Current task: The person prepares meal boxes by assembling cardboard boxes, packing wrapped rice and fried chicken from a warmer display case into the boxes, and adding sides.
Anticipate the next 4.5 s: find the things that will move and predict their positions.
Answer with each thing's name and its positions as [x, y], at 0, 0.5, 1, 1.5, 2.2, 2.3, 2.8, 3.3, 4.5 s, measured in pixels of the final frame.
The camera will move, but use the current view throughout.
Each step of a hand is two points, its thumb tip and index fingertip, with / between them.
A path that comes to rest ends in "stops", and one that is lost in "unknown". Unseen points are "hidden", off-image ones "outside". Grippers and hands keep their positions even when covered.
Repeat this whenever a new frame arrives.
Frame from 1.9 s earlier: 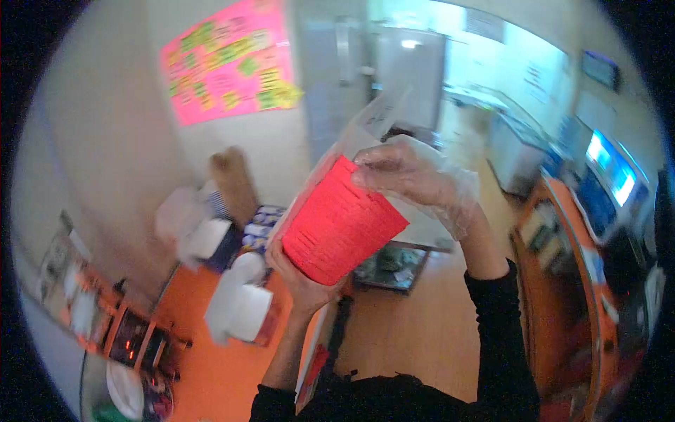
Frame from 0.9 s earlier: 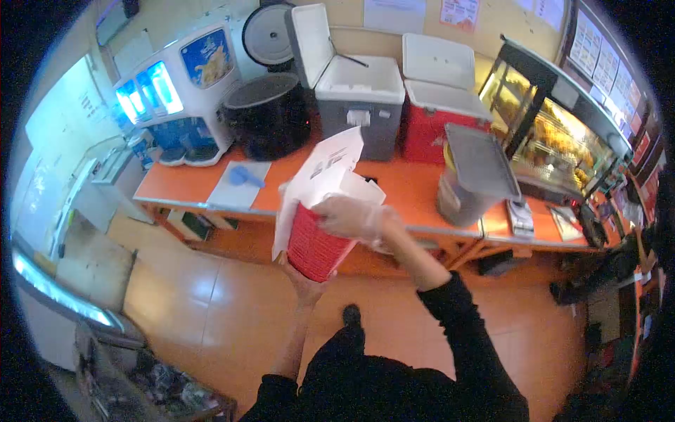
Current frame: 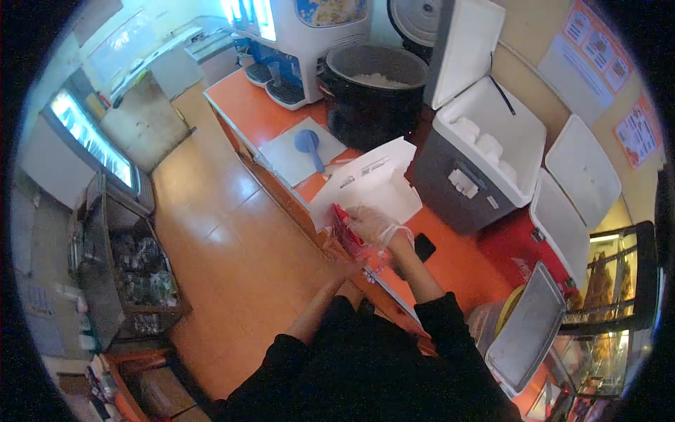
tall stack of red meal boxes: [364, 206] [346, 199] [352, 196] [344, 203] [343, 187] [350, 192] [349, 194] [361, 190] hidden
short stack of red meal boxes: hidden hidden hidden hidden [399, 238] [428, 260] [459, 284] stops
left hand: [369, 255]/[333, 230] [367, 238]/[334, 202] [367, 236]/[341, 195] [362, 243]/[336, 206] [360, 252]/[330, 208] [357, 249]/[331, 209] [357, 239]/[332, 203] [359, 233]/[337, 202] [341, 201]/[334, 182]
right hand: [343, 220]/[343, 217] [351, 200]/[356, 196] [358, 195]/[362, 190] [355, 195]/[354, 190] [378, 228]/[380, 217] [402, 255]/[411, 238] [359, 240]/[373, 250] [342, 206]/[345, 205] [477, 177]/[474, 167]

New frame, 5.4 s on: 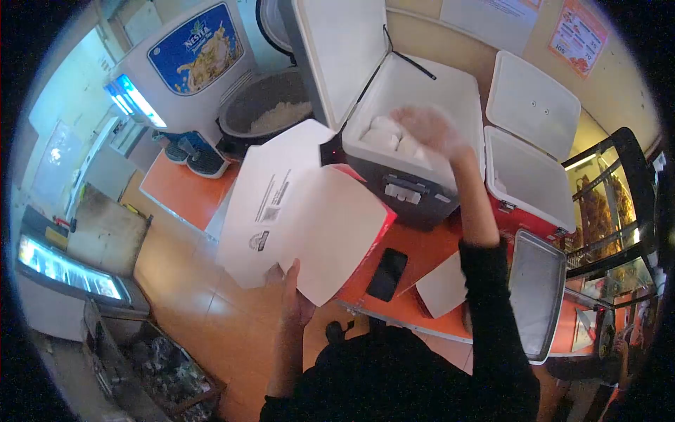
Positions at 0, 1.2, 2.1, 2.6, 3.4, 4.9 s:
red and white meal box: [322, 227] [335, 222] [334, 266] [328, 298] [349, 271] [551, 343]
wrapped rice ball: hidden [336, 249] [326, 288] [320, 318] hidden [539, 348]
wrapped rice ball: hidden hidden hidden [429, 337] [482, 332] hidden
left hand: [298, 262]/[312, 252] [337, 263]/[317, 246] [329, 300]/[320, 282] [312, 327]/[311, 310] [340, 302]/[351, 288] [545, 352]/[539, 334]
right hand: [391, 126]/[393, 126] [387, 119]/[393, 112] [433, 291]/[450, 277] [432, 322]/[432, 321] [561, 336]/[555, 340] [624, 290]/[621, 294]

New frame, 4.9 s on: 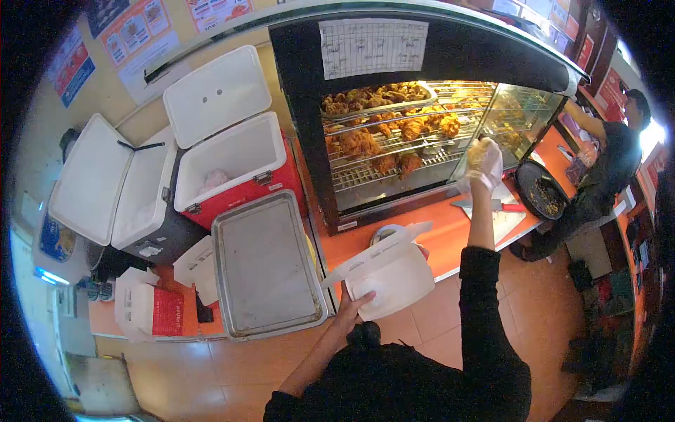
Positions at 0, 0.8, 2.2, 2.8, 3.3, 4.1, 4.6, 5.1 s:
red and white meal box: [386, 276] [425, 245] [556, 177] [566, 147] [561, 156] [551, 161] stops
wrapped rice ball: [366, 292] [405, 261] [548, 189] [559, 153] [556, 162] [548, 166] stops
fried chicken piece: hidden [439, 233] [554, 180] [565, 153] [560, 161] [549, 166] stops
sliding glass warmer door: [506, 132] [499, 131] [499, 131] [463, 133] [377, 153] stops
left hand: [375, 294]/[360, 276] [434, 258]/[404, 247] [561, 182]/[544, 174] [582, 105]/[575, 100] [561, 128]/[557, 128] [561, 151]/[559, 150] [562, 162]/[563, 160] [555, 160]/[552, 157]
right hand: [465, 140]/[470, 146] [453, 232]/[458, 227] [570, 157]/[563, 159] [574, 144]/[572, 143] [566, 145]/[565, 145] [567, 146]/[567, 149] [564, 107]/[564, 107] [562, 88]/[562, 86]

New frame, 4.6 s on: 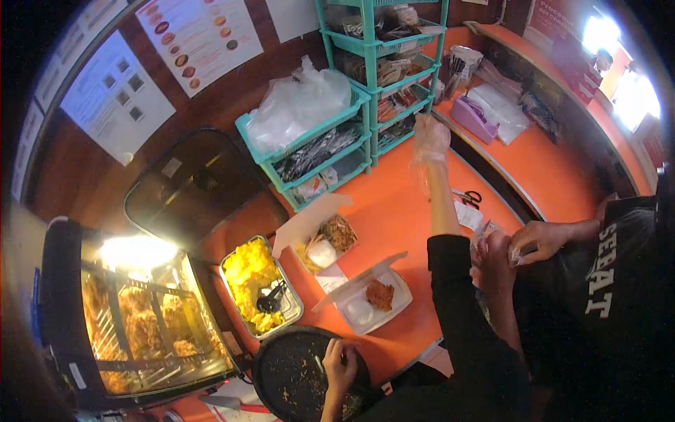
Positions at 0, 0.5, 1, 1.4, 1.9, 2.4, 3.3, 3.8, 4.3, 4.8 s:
red and white meal box: [371, 299] [371, 299] [371, 299] [363, 297] [374, 292] [370, 289] outside hidden hidden hidden
orange sauce packet: hidden [413, 63] [397, 279] [373, 287] [361, 297] [361, 297] hidden hidden hidden hidden
dark green sauce packet: hidden hidden hidden hidden hidden [402, 152] outside hidden hidden hidden
left hand: [349, 349]/[352, 345] [338, 338]/[334, 330] [360, 327]/[357, 318] [375, 330]/[354, 318] [369, 331]/[353, 318] [370, 337]/[357, 320] outside outside outside outside
right hand: [418, 122]/[420, 120] [413, 64]/[415, 57] [394, 245]/[391, 236] [375, 279]/[372, 273] [391, 132]/[395, 126] [409, 149]/[408, 150] outside outside outside [130, 420]/[132, 417]

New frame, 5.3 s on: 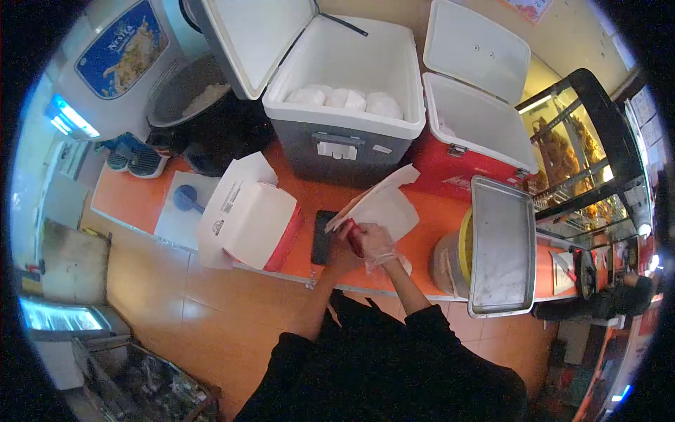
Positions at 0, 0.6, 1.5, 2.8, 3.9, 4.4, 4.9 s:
short stack of red meal boxes: [378, 216] [361, 206] stops
red and white meal box: hidden [360, 250] [339, 295] [326, 319] [316, 313] [402, 361] [515, 356]
wrapped rice ball: [400, 271] [400, 271] [400, 271] [400, 271] [395, 269] [398, 363] [494, 350]
left hand: [370, 252]/[352, 222] [324, 271]/[332, 248] [324, 330]/[318, 316] [288, 350]/[297, 328] [296, 337]/[292, 319] [384, 358]/[391, 344] [506, 345]/[503, 343]
right hand: [355, 230]/[355, 228] [327, 278]/[332, 270] [410, 354]/[408, 350] [307, 355]/[307, 344] [395, 278]/[408, 262] [413, 364]/[420, 351] [541, 355]/[540, 353]

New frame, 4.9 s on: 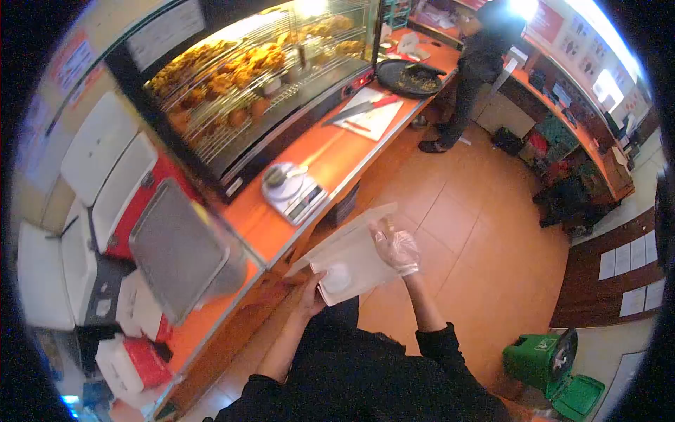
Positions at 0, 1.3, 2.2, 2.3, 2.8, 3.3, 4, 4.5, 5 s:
short stack of red meal boxes: [142, 308] [142, 308] [142, 308] [142, 308] [154, 296] [161, 367] [135, 347] [156, 324] [156, 324]
red and white meal box: [351, 264] [434, 71] hidden hidden hidden hidden hidden hidden hidden
red and white meal box: hidden hidden hidden hidden hidden hidden outside outside [118, 381]
wrapped rice ball: [336, 277] [432, 66] hidden hidden hidden hidden hidden hidden hidden
left hand: [322, 270]/[333, 264] [415, 96]/[415, 102] [393, 249]/[395, 249] [377, 278]/[380, 279] [272, 400]/[263, 400] [177, 380]/[147, 379] outside outside [148, 388]/[138, 405]
right hand: [380, 228]/[388, 221] [439, 62]/[437, 60] [319, 296]/[293, 290] [274, 329]/[262, 326] [155, 332]/[154, 323] [160, 383]/[159, 375] [148, 387]/[150, 381] [176, 366]/[175, 361] [79, 298]/[81, 287]

